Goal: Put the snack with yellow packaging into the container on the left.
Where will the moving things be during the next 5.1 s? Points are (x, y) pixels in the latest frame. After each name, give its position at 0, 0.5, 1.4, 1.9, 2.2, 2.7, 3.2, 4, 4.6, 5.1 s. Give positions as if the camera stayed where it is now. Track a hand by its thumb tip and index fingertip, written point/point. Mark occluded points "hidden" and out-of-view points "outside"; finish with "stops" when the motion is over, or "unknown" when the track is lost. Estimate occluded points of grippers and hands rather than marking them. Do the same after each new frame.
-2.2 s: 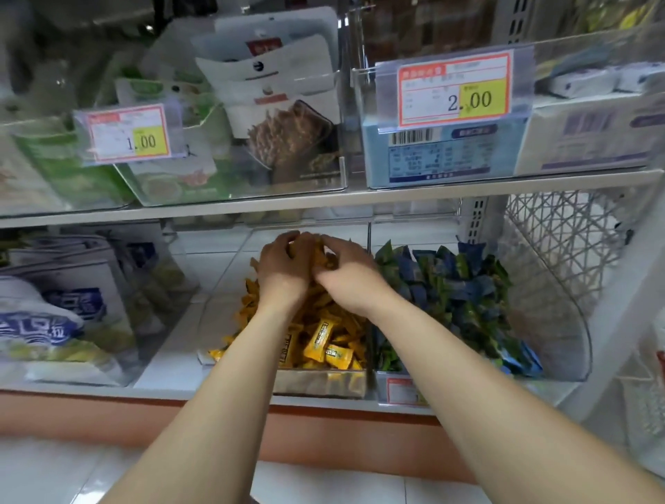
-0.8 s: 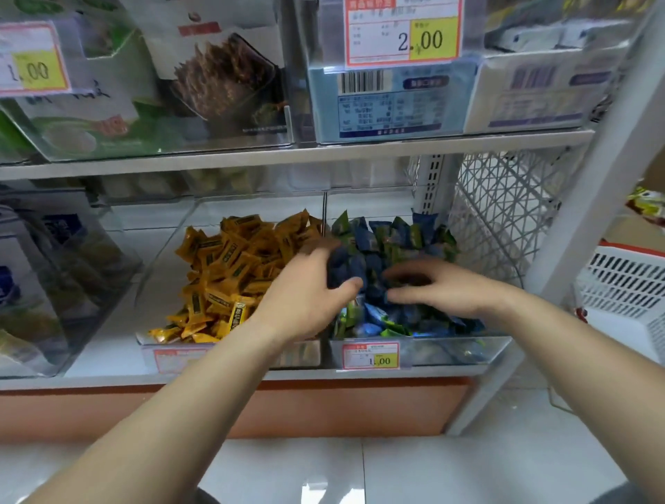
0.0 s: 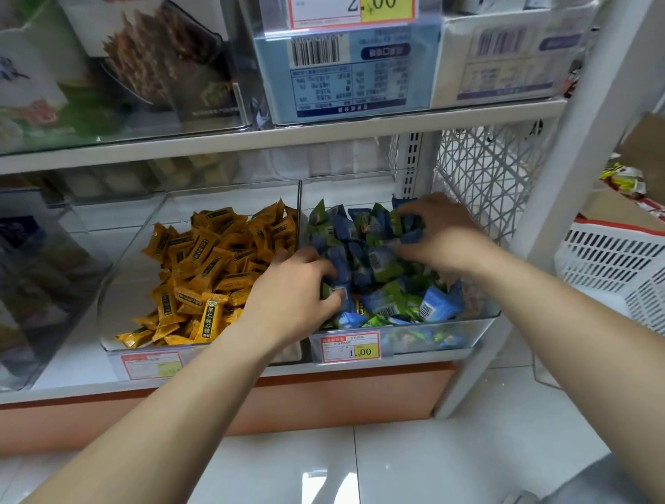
yellow snack packet: hidden (363, 303) (363, 303) (370, 301) (375, 295) (397, 225) (386, 209) (331, 235) (333, 254) (325, 239)
yellow snack packet: hidden hidden hidden hidden hidden (388, 314) (388, 314) (388, 314) (390, 292) (392, 272)
blue and green snack packet: hidden hidden hidden hidden hidden (405, 267) (385, 257) hidden hidden hidden
left hand: (346, 286)/(335, 273) (345, 288)/(335, 276) (347, 290)/(336, 279) (347, 289)/(335, 280) (346, 288)/(335, 280) (358, 273)/(332, 228) (361, 232)/(338, 212) (337, 237)/(330, 225) (340, 255)/(334, 240) (332, 241)/(323, 229)
right hand: (390, 250)/(394, 214) (401, 279)/(402, 271) (354, 325)/(355, 293) (368, 309)/(351, 295) (366, 310)/(357, 292) (381, 230)/(385, 222) (377, 213)/(377, 211) (379, 261)/(363, 263) (367, 329)/(367, 312) (368, 251)/(375, 246)

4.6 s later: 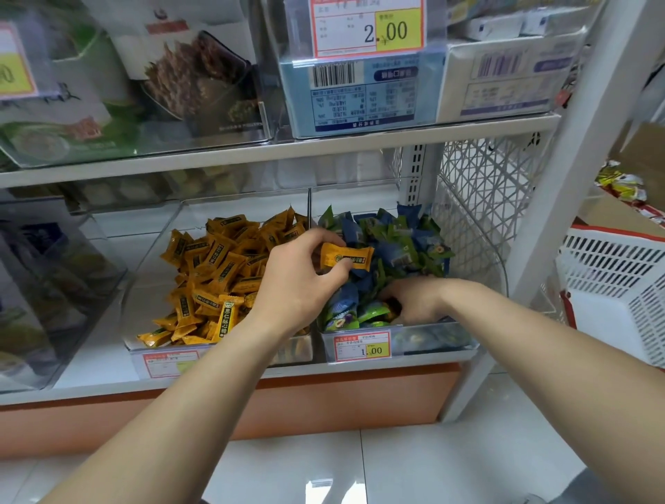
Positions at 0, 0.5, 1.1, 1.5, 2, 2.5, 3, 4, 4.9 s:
yellow snack packet: (346, 257) (338, 243) (340, 214) (312, 203) (305, 205) hidden hidden hidden hidden
yellow snack packet: (398, 293) (400, 274) (362, 237) (332, 208) (318, 209) hidden hidden hidden hidden
left hand: (350, 259)/(346, 244) (343, 246)/(334, 234) (354, 213)/(349, 206) (320, 207)/(326, 211) (327, 218)/(324, 214) (296, 233)/(271, 205) (327, 276)/(312, 246) stops
right hand: (376, 330)/(374, 315) (376, 255)/(382, 250) (357, 204)/(361, 215) (348, 220)/(336, 218) (331, 225)/(326, 228) (362, 272)/(363, 277) (365, 335)/(375, 319) (412, 320)/(411, 333) (389, 294)/(392, 284)

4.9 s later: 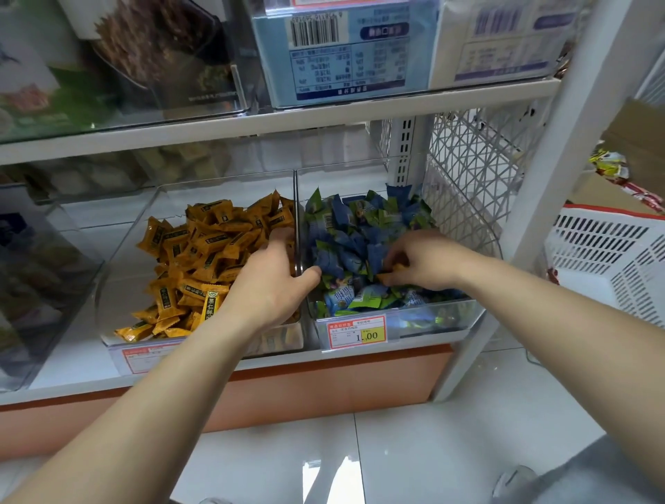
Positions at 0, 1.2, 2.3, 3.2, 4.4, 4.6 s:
yellow snack packet: (393, 272) (266, 203) hidden hidden hidden hidden
yellow snack packet: hidden hidden hidden (335, 268) (297, 184) (297, 185)
yellow snack packet: hidden hidden hidden (331, 305) (321, 218) (302, 237)
left hand: (318, 264)/(299, 230) (290, 222)/(280, 207) (316, 272)/(300, 219) (316, 272)/(296, 221) (298, 197)/(299, 190) (297, 195)/(297, 181)
right hand: (380, 278)/(383, 268) (334, 197)/(326, 211) (323, 303)/(316, 297) (323, 296)/(321, 283) (317, 217)/(324, 203) (306, 229)/(306, 212)

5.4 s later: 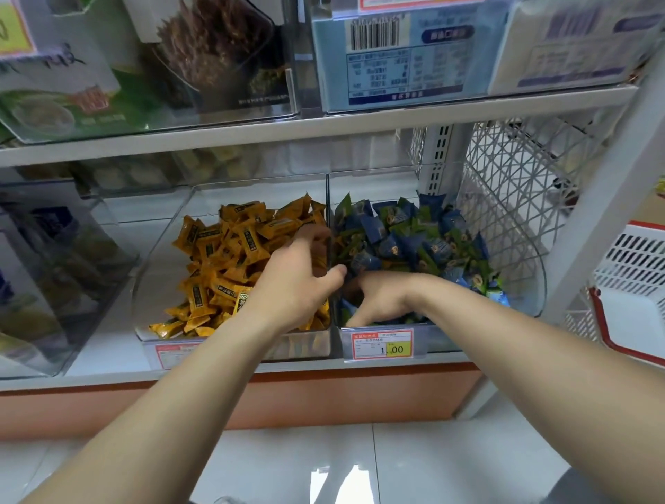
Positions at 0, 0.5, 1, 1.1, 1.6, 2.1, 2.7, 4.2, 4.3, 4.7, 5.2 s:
yellow snack packet: hidden hidden hidden hidden hidden hidden hidden (393, 253) (395, 250) (369, 223) hidden
blue and green snack packet: hidden hidden hidden hidden hidden hidden hidden (401, 206) (404, 205) (399, 191) hidden
left hand: (345, 264)/(329, 229) (346, 263)/(328, 226) (345, 265)/(328, 227) (345, 265)/(328, 226) (346, 266)/(329, 228) (347, 266)/(329, 227) (358, 250)/(359, 233) (387, 267)/(375, 225) (386, 273)/(377, 227) (383, 239)/(377, 223) (319, 238)/(312, 224)
right hand: (338, 333)/(342, 302) (390, 263)/(401, 247) (362, 312)/(357, 272) (361, 314)/(354, 261) (363, 309)/(357, 277) (356, 270)/(357, 245) (386, 259)/(400, 218) (392, 230)/(391, 217) (393, 227)/(394, 215) (385, 211)/(392, 210) (346, 249)/(345, 247)

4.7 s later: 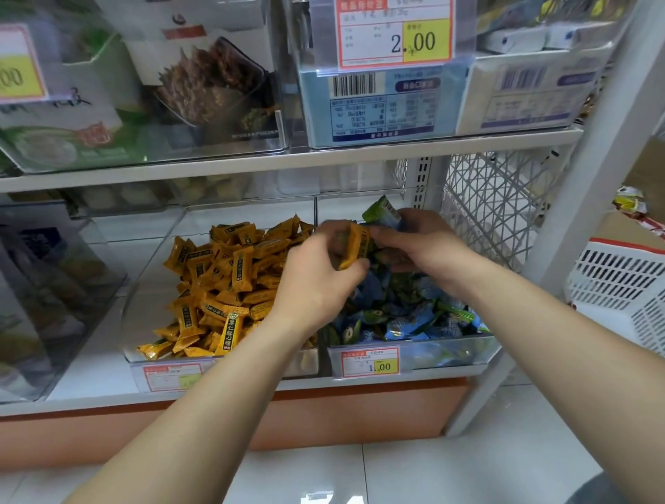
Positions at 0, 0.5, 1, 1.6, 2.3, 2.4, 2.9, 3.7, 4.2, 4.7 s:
yellow snack packet: hidden hidden hidden (339, 247) (278, 261) (272, 254) hidden hidden hidden hidden
yellow snack packet: hidden hidden hidden hidden hidden (346, 286) (292, 235) (282, 265) hidden hidden
left hand: (367, 260)/(361, 245) (307, 259)/(300, 246) (328, 279)/(315, 249) (344, 257)/(340, 226) (287, 264)/(276, 246) (283, 260)/(272, 233) (296, 239)/(291, 224) (288, 269)/(280, 253) (318, 246)/(305, 220) (299, 261)/(291, 240)
right hand: (369, 233)/(376, 232) (334, 268)/(332, 267) (329, 260)/(331, 254) (351, 242)/(350, 240) (341, 309)/(340, 293) (340, 292)/(350, 286) (334, 207)/(326, 212) (336, 261)/(330, 260) (341, 257)/(334, 247) (363, 230)/(356, 225)

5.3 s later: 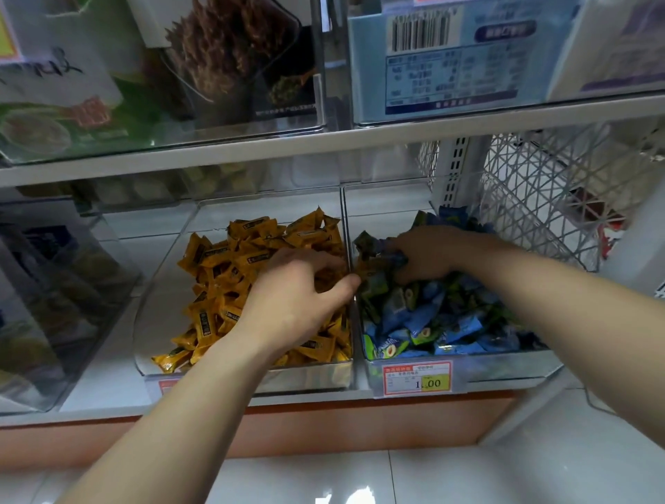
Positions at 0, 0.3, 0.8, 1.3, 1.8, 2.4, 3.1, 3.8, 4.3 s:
right hand: (392, 282)/(388, 268) (375, 248)/(388, 250) (383, 278)/(411, 282) (386, 299)/(368, 249) (393, 293)/(431, 298) (389, 299)/(371, 271) (361, 266)/(367, 259) (370, 284)/(372, 249) (358, 282)/(363, 236)

